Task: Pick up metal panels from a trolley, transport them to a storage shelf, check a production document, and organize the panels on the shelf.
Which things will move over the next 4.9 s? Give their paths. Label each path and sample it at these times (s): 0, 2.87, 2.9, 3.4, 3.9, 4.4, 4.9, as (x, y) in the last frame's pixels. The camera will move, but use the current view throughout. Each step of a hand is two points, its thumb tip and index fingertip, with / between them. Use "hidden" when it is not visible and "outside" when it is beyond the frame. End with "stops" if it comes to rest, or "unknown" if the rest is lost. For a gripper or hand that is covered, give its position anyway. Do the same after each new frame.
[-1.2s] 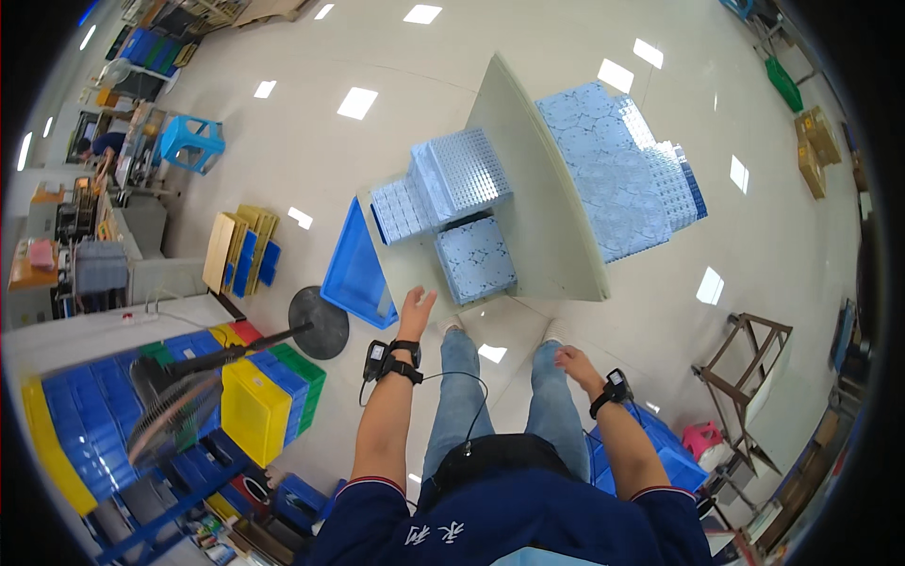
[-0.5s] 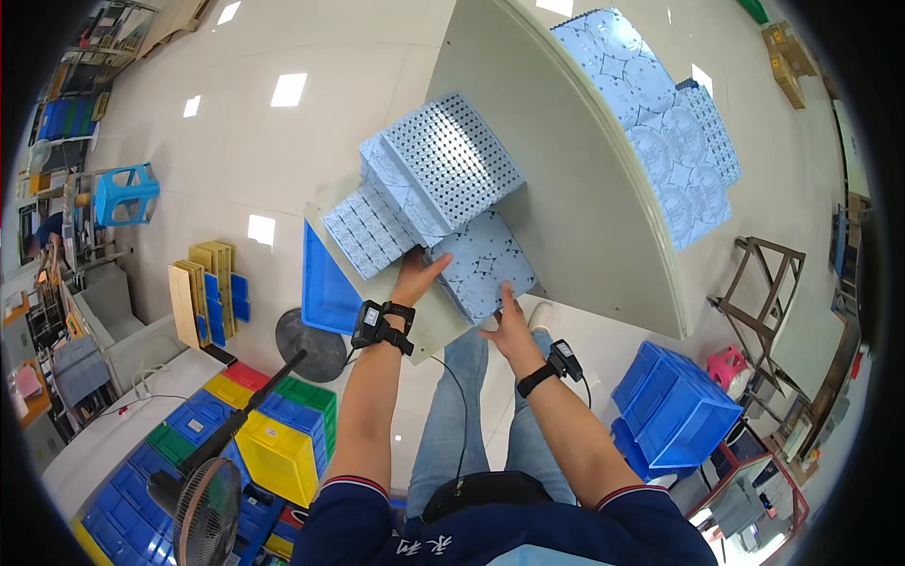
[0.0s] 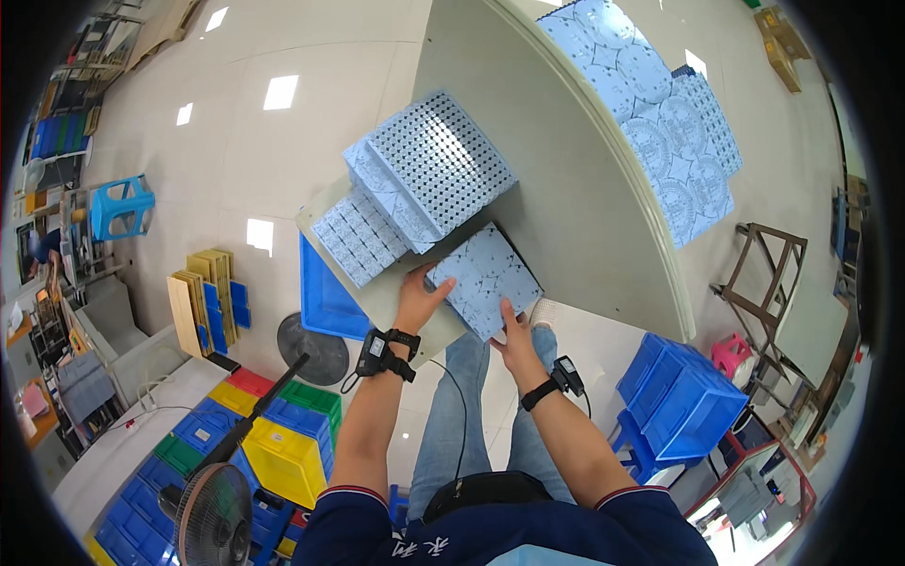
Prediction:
stack of light blue patterned metal panels: (485, 280) (476, 382) (472, 391) outside outside outside outside
left hand: (453, 283)/(439, 265) (464, 370)/(448, 338) (459, 385)/(443, 350) outside/(433, 525) outside outside outside
right hand: (506, 301)/(508, 303) (521, 369)/(518, 335) (521, 377)/(514, 342) unknown

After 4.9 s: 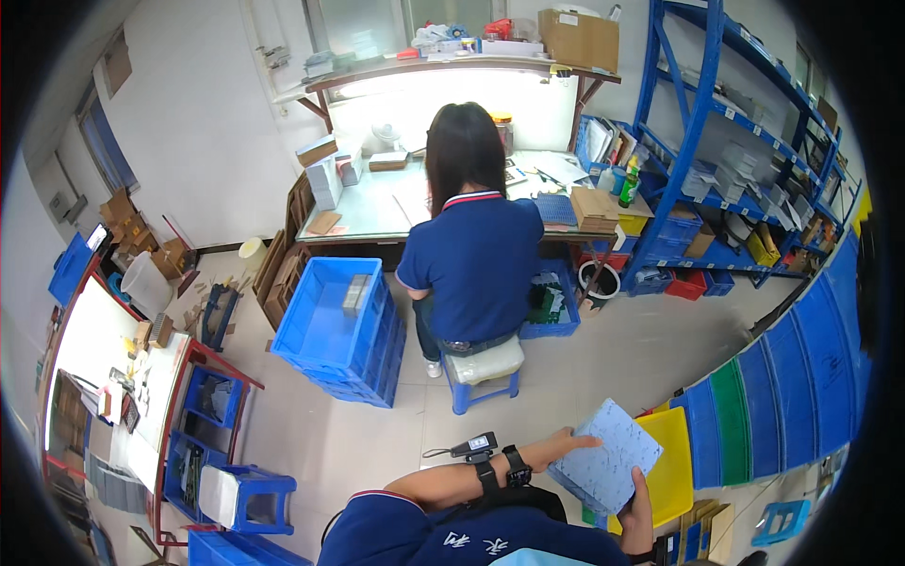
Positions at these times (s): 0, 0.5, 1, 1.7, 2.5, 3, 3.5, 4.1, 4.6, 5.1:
stack of light blue patterned metal panels: (607, 456) (666, 357) (700, 289) (744, 254) (764, 226) (746, 209) (736, 206) (736, 201) stops
left hand: (599, 440)/(594, 444) (666, 326)/(663, 339) (698, 263)/(694, 279) (744, 231)/(742, 243) (760, 214)/(758, 220) (750, 203)/(747, 208) (746, 203)/(742, 208) (744, 202)/(740, 206) (741, 198)/(734, 205) (729, 236)/(725, 240)
right hand: (637, 471)/(628, 461) (694, 363)/(686, 363) (723, 288)/(713, 292) (757, 255)/(749, 261) (774, 217)/(769, 225) (752, 194)/(747, 203) (737, 189)/(730, 193) (751, 191)/(744, 196) (743, 189)/(735, 196) (750, 221)/(751, 223)

